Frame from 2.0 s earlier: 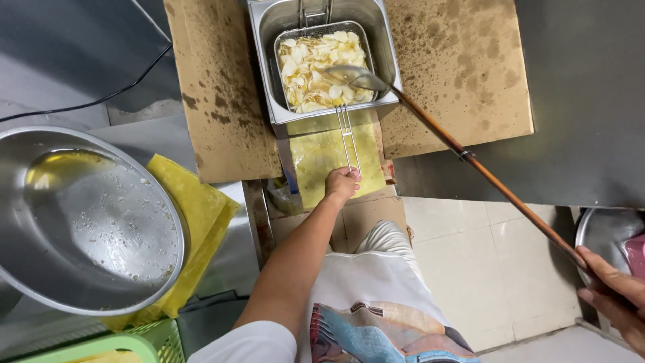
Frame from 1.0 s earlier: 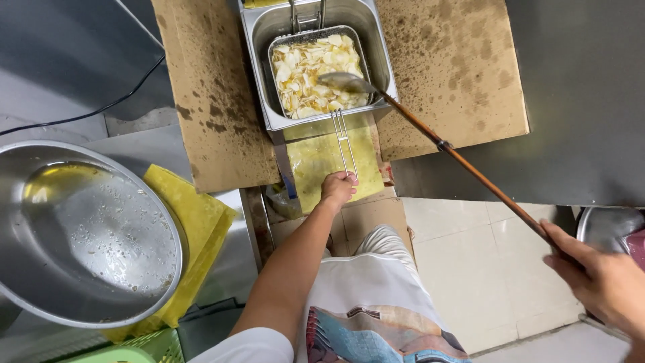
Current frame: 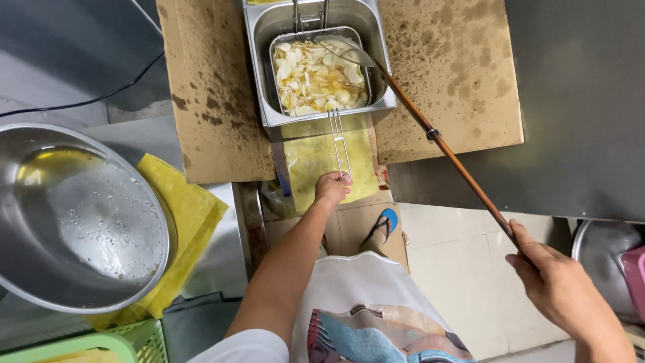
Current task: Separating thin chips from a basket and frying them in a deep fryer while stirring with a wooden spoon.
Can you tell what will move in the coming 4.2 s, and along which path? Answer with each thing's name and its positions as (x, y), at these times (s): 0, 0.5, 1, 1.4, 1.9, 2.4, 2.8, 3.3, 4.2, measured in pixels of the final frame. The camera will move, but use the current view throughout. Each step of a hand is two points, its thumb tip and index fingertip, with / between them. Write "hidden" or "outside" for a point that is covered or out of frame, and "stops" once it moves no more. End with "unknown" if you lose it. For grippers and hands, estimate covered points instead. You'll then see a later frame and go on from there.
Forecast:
mesh skimmer with long wooden handle: (432, 134) (450, 136) (422, 137) (441, 130) (443, 138) (435, 135) (450, 140) (445, 124) (439, 127)
right hand: (513, 264)/(513, 224) (547, 270)/(546, 226) (510, 244)/(504, 207) (543, 255)/(539, 211) (549, 257)/(545, 215) (532, 253)/(526, 215) (556, 269)/(555, 227) (538, 256)/(535, 213) (540, 257)/(537, 211)

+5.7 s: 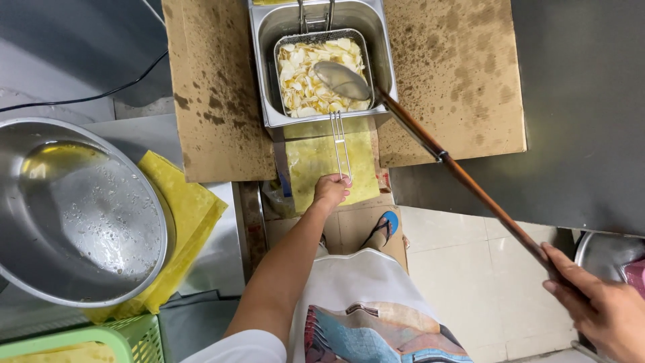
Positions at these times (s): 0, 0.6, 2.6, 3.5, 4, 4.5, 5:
mesh skimmer with long wooden handle: (441, 155) (420, 137) (333, 145) (122, 235) (114, 237) (104, 252) (102, 251)
left hand: (347, 179)/(350, 180) (346, 179)/(349, 179) (224, 321)/(235, 330) (218, 327)/(231, 338) (219, 328)/(231, 338) (231, 351)/(226, 330) outside
right hand: (552, 289)/(550, 247) (510, 263)/(503, 223) (423, 263)/(418, 222) (243, 257)/(221, 237) (233, 277)/(219, 238) (264, 271)/(253, 246) (303, 303)/(309, 294)

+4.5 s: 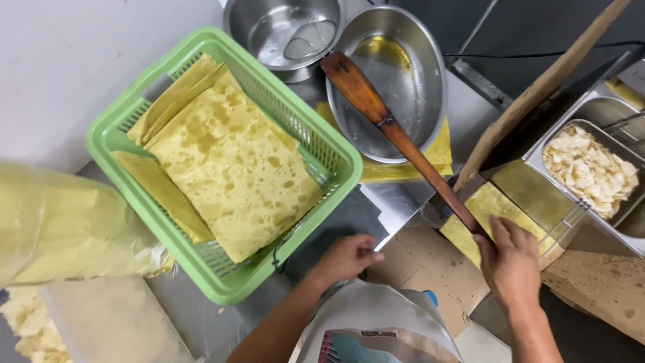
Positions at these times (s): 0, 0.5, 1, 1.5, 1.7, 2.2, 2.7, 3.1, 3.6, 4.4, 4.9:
left hand: (381, 257)/(376, 242) (309, 198)/(303, 180) (307, 181)/(329, 172) (317, 168)/(326, 159) (298, 165)/(288, 145) (301, 179)/(289, 152) (317, 183)/(314, 164) (270, 205)/(252, 198) (260, 229)/(245, 221) (319, 190)/(305, 166) (325, 235)/(303, 213)
right hand: (474, 239)/(490, 217) (438, 290)/(443, 289) (450, 302)/(447, 286) (450, 295)/(447, 278) (449, 296)/(446, 279) (443, 297)/(442, 281) (441, 300)/(439, 284) (448, 305)/(447, 294) (446, 300)/(445, 286) (452, 320)/(453, 306) (478, 327)/(473, 308)

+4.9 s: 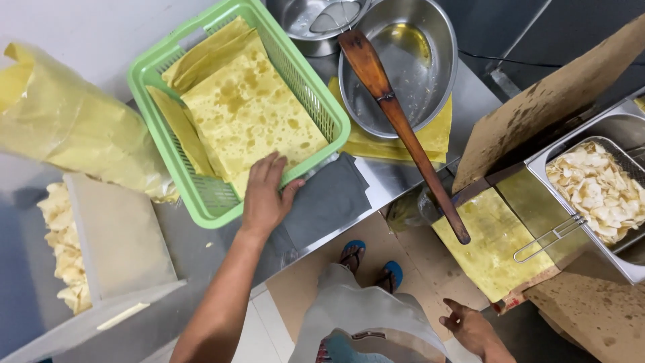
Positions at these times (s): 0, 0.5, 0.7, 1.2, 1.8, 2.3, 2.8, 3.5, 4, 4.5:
left hand: (301, 181)/(285, 158) (322, 242)/(308, 220) (325, 226)/(310, 209) (323, 225)/(321, 213) (329, 224)/(326, 203) (322, 221)/(319, 201) (307, 240)/(292, 219) (315, 268)/(292, 227) (319, 261)/(295, 222) outside
right hand: (442, 317)/(444, 301) (449, 317)/(448, 299) (451, 316)/(450, 299) (415, 276)/(411, 263) (320, 203)/(323, 181) (329, 204)/(328, 177) (366, 212)/(364, 192) (479, 355)/outside outside outside

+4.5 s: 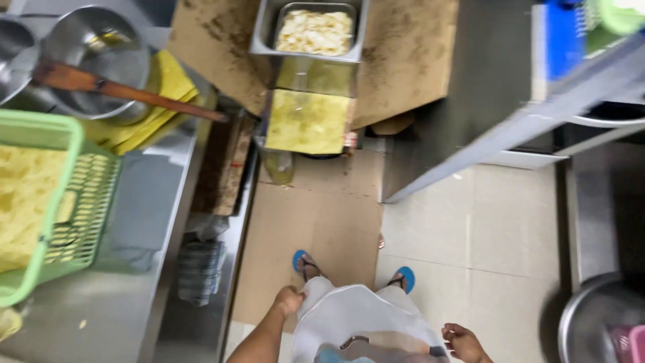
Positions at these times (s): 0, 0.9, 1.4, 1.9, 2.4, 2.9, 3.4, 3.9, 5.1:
left hand: (309, 292)/(302, 298) (472, 209)/(464, 211) (585, 27)/(558, 29) (644, 4)/outside outside outside outside outside outside
right hand: (442, 330)/(441, 329) (558, 293)/(553, 290) outside outside outside outside outside outside outside

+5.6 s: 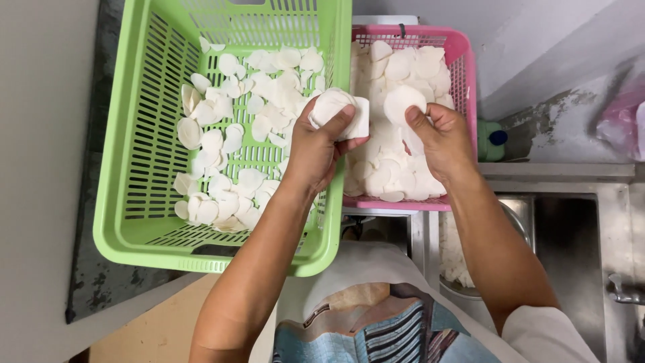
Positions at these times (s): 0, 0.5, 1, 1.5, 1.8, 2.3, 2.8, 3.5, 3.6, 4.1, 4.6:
handful of thin white raw chips: (338, 114) (333, 111) (330, 111) (333, 110) (351, 112) (368, 119) (375, 119) (397, 118) (377, 110) (355, 110) (372, 111)
left hand: (351, 107)/(340, 94) (346, 103)/(335, 92) (342, 103)/(332, 92) (346, 102)/(337, 92) (331, 90)/(348, 91) (353, 102)/(366, 96) (394, 133)/(373, 99) (417, 138)/(399, 98) (389, 107)/(377, 87) (363, 115)/(347, 84) (395, 126)/(372, 94)
right hand: (415, 111)/(413, 118) (417, 112)/(425, 108) (405, 125)/(412, 110) (422, 126)/(423, 124) (407, 116)/(423, 104) (389, 117)/(390, 106) (405, 141)/(412, 131) (410, 159)/(427, 125) (411, 149)/(417, 128) (410, 127)/(420, 113) (408, 117)/(401, 113)

